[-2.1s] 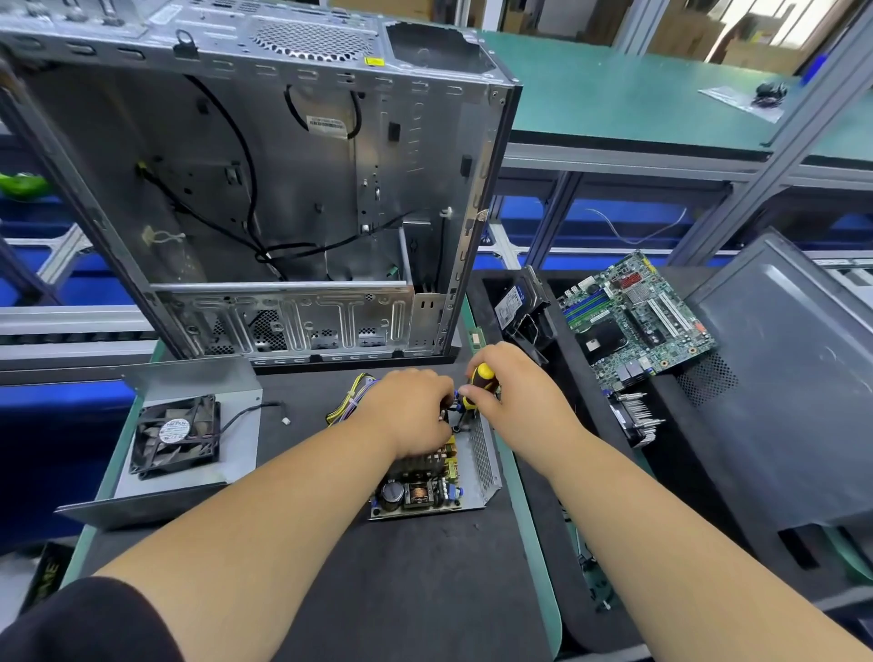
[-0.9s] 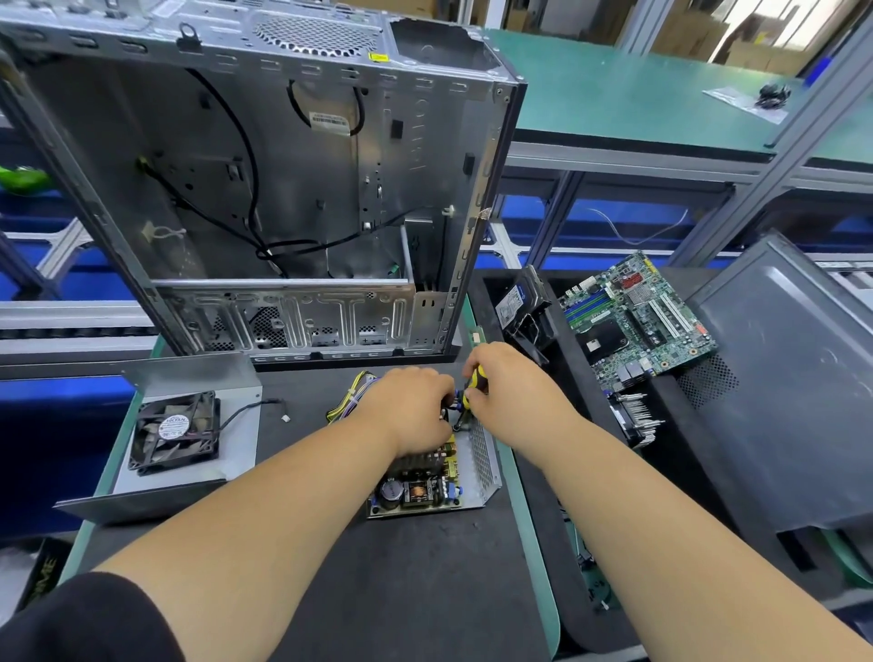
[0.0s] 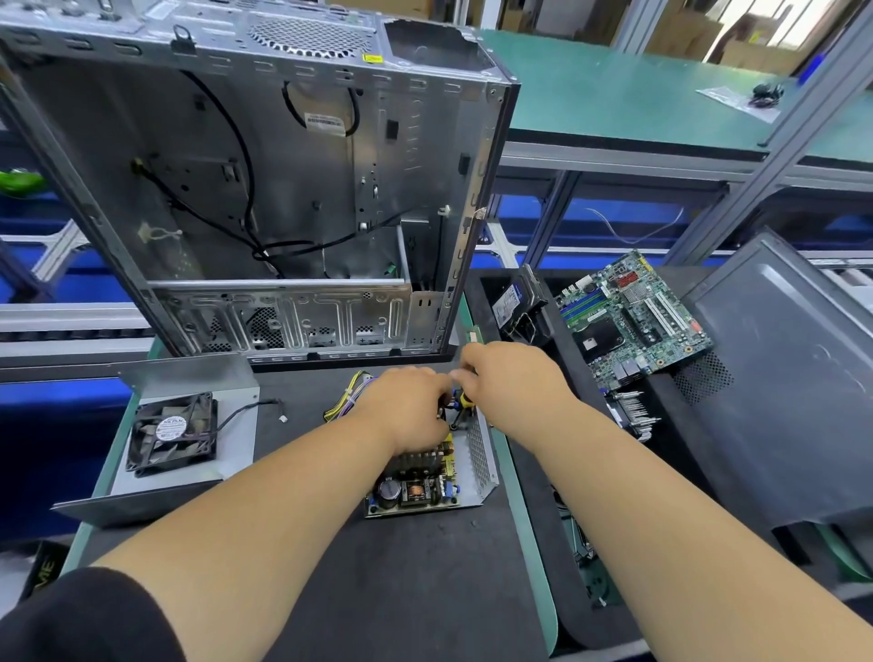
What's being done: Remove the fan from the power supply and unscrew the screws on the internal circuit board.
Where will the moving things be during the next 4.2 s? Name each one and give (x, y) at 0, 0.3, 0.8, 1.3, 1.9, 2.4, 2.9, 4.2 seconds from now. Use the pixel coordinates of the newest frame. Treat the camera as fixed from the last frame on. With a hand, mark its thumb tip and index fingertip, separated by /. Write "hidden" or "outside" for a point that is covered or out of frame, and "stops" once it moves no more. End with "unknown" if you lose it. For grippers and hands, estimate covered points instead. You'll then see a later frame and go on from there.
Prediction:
right hand: (453, 364)/(474, 370) (460, 376)/(470, 363) (457, 360)/(472, 361) (453, 360)/(470, 364) (455, 362)/(473, 366) (451, 361)/(477, 367) (448, 363)/(476, 368) (467, 375)/(467, 358)

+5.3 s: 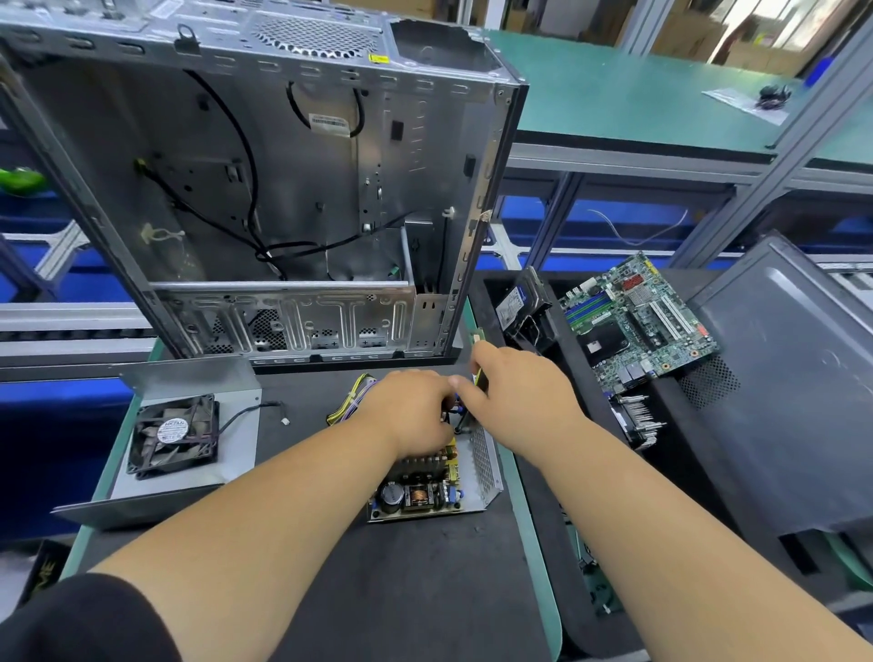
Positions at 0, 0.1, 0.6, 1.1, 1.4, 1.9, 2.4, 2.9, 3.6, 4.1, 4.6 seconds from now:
yellow and black screwdriver: (476, 382) (472, 397) (470, 399) (470, 394) (471, 388) (472, 386) (474, 389) (474, 391) (486, 384) (481, 392) (550, 358)
left hand: (442, 424)/(451, 405) (442, 424)/(450, 404) (442, 423)/(455, 402) (441, 422)/(454, 402) (443, 423)/(447, 407) (442, 422)/(448, 405) (443, 421)/(448, 405) (445, 422)/(448, 404) (447, 425)/(452, 401) (447, 425)/(451, 401) (457, 386)/(460, 378)
right hand: (456, 372)/(484, 371) (458, 369)/(481, 371) (456, 369)/(476, 367) (453, 374)/(476, 371) (465, 377)/(468, 364) (461, 377)/(469, 365) (462, 375)/(476, 364) (462, 379)/(474, 373) (477, 369)/(488, 368) (469, 377)/(483, 373) (565, 317)/(559, 332)

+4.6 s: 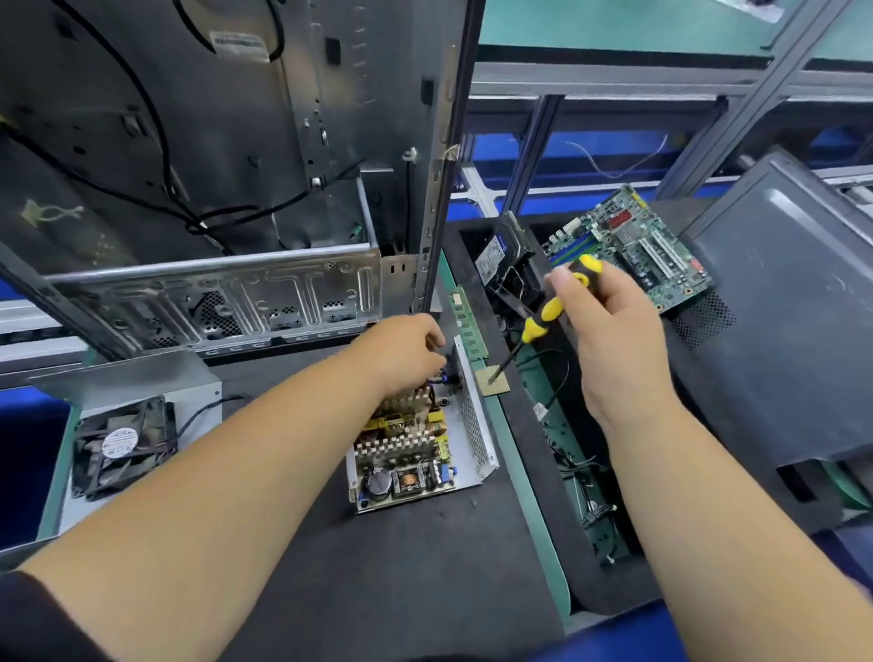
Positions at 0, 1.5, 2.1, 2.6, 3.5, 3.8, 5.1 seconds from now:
yellow and black screwdriver: (542, 319) (517, 336) (454, 344) (472, 325) (716, 351) (804, 397) (493, 462)
left hand: (438, 355)/(441, 345) (442, 361)/(427, 333) (418, 350)/(431, 351) (426, 331)/(447, 330) (567, 400)/(585, 410) (646, 460)/(668, 459) (448, 513)/(437, 440)
right hand: (555, 269)/(549, 287) (498, 318)/(498, 328) (444, 334)/(451, 334) (467, 303)/(469, 306) (764, 316)/(748, 324) (841, 358)/(840, 371) (485, 443)/(490, 441)

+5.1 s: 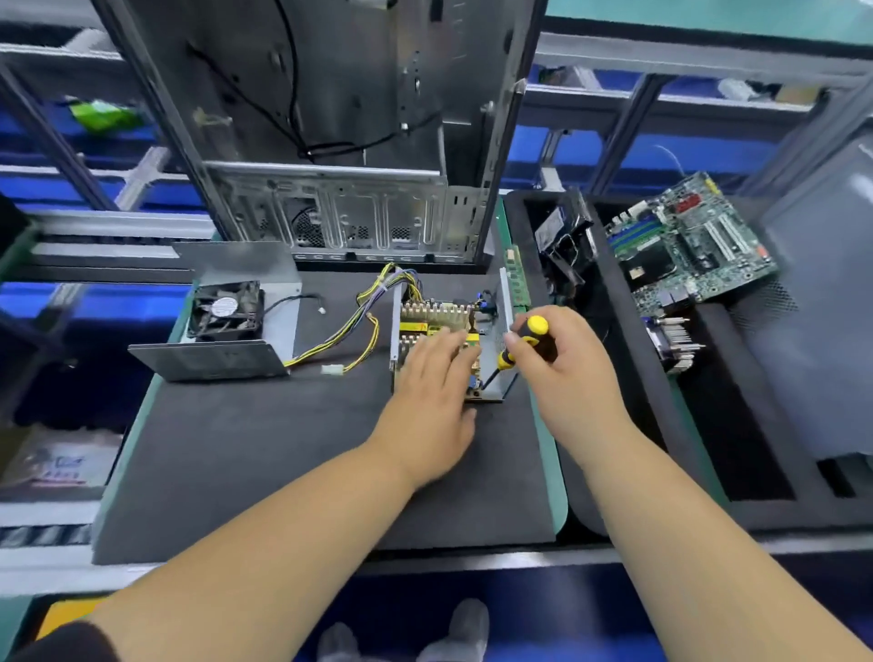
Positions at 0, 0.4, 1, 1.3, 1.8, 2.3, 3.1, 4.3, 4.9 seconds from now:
right hand: (509, 334)/(513, 334) (508, 338)/(511, 342) (496, 339)/(505, 339) (494, 338)/(503, 313) (484, 322)/(494, 323) (474, 324)/(480, 318) (483, 320)/(484, 302) (486, 331)/(493, 330) (485, 322)/(505, 330)

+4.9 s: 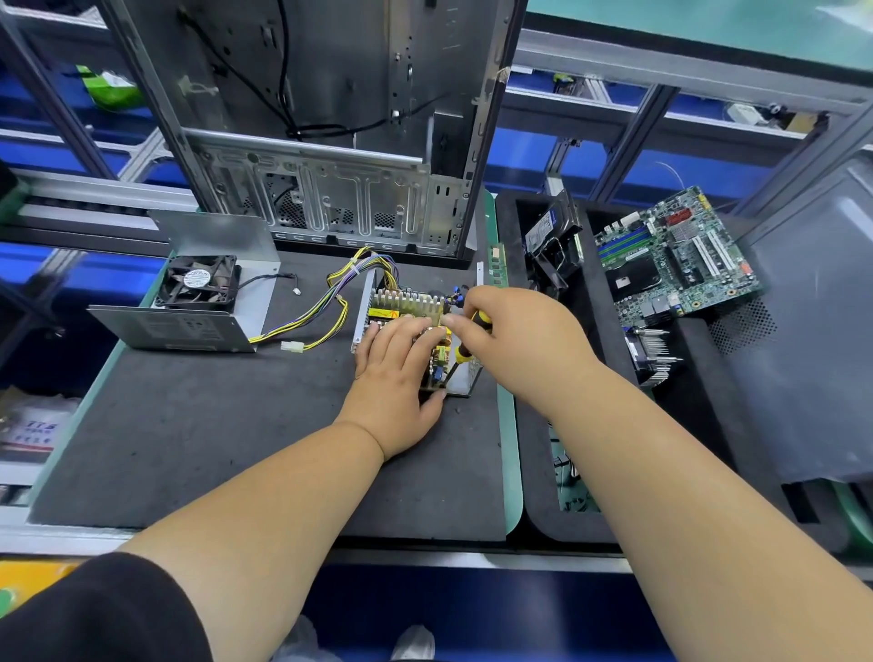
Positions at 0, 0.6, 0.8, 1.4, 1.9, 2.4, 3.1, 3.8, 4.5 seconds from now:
left hand: (439, 392)/(435, 329) (438, 391)/(436, 330) (439, 391)/(434, 327) (439, 391)/(435, 329) (439, 392)/(433, 329) (438, 391)/(435, 329) (438, 390)/(436, 330) (442, 393)/(441, 330) (436, 396)/(443, 355)
right hand: (448, 310)/(470, 321) (456, 321)/(457, 311) (445, 319)/(459, 316) (446, 315)/(467, 320) (439, 316)/(466, 317) (449, 319)/(463, 313) (448, 313)/(459, 309) (463, 329)/(460, 311) (467, 342)/(478, 338)

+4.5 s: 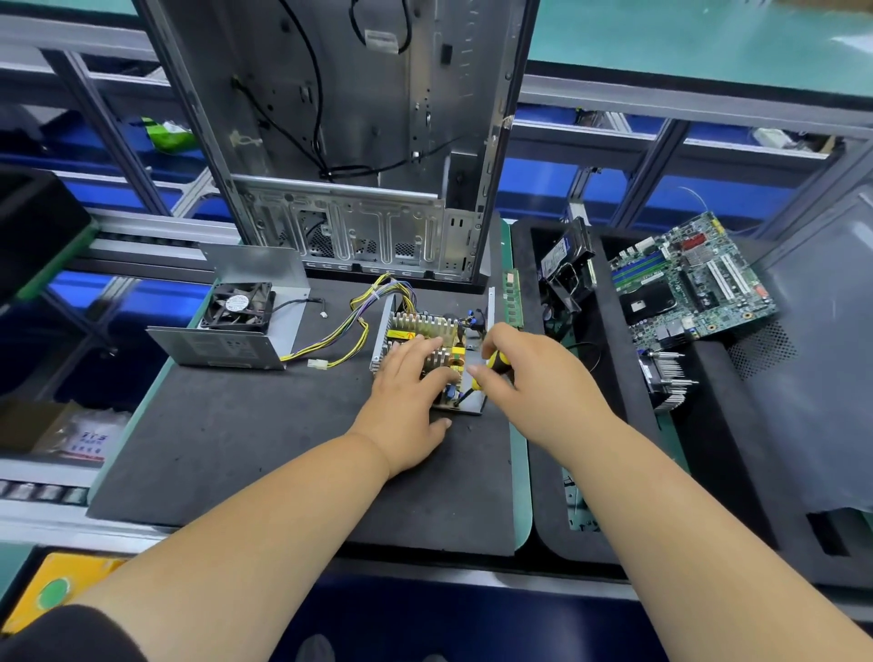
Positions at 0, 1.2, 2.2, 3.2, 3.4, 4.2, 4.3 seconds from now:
yellow and black screwdriver: (483, 377) (667, 377) (619, 378) (405, 372) (395, 366) stops
left hand: (448, 413)/(455, 375) (551, 394)/(556, 396) (468, 389)/(487, 359) (381, 398)/(376, 352) stops
right hand: (474, 362)/(485, 357) (703, 347)/(708, 370) (650, 365)/(648, 383) (404, 359)/(413, 367) (394, 354)/(403, 359) stops

